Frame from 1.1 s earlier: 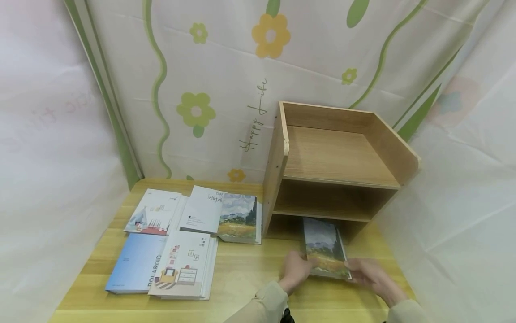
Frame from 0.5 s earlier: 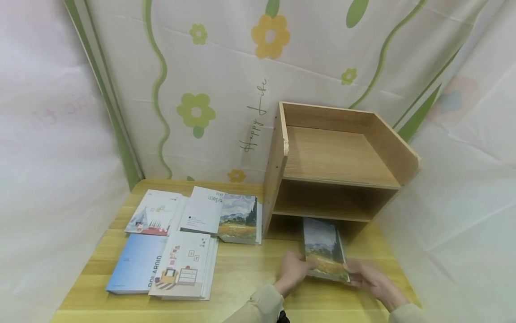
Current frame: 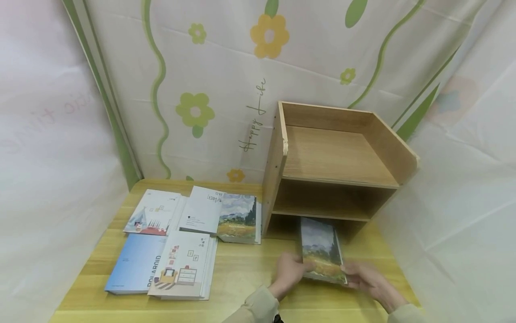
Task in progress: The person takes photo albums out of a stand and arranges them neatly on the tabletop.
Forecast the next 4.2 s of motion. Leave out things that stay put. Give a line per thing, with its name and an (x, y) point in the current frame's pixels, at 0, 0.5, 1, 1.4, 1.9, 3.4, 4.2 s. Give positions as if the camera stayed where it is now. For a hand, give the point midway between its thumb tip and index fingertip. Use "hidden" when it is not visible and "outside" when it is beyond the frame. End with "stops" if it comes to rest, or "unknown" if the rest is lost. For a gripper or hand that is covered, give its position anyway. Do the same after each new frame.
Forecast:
photo album with wheat field painting cover: (322, 251) (316, 256) (311, 260) (306, 263) (300, 264) (272, 267) (255, 273)
left hand: (310, 273) (308, 276) (302, 284) (296, 286) (289, 286) (254, 297) (232, 297)
right hand: (342, 271) (338, 278) (331, 283) (325, 286) (320, 287) (292, 292) (274, 294)

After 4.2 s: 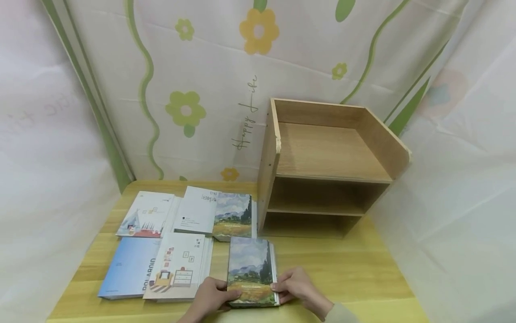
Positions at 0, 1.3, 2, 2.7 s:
photo album with wheat field painting cover: (252, 272) (239, 270) (237, 270) (235, 271)
left hand: (229, 297) (218, 294) (217, 294) (213, 292)
right hand: (272, 292) (260, 293) (261, 291) (258, 293)

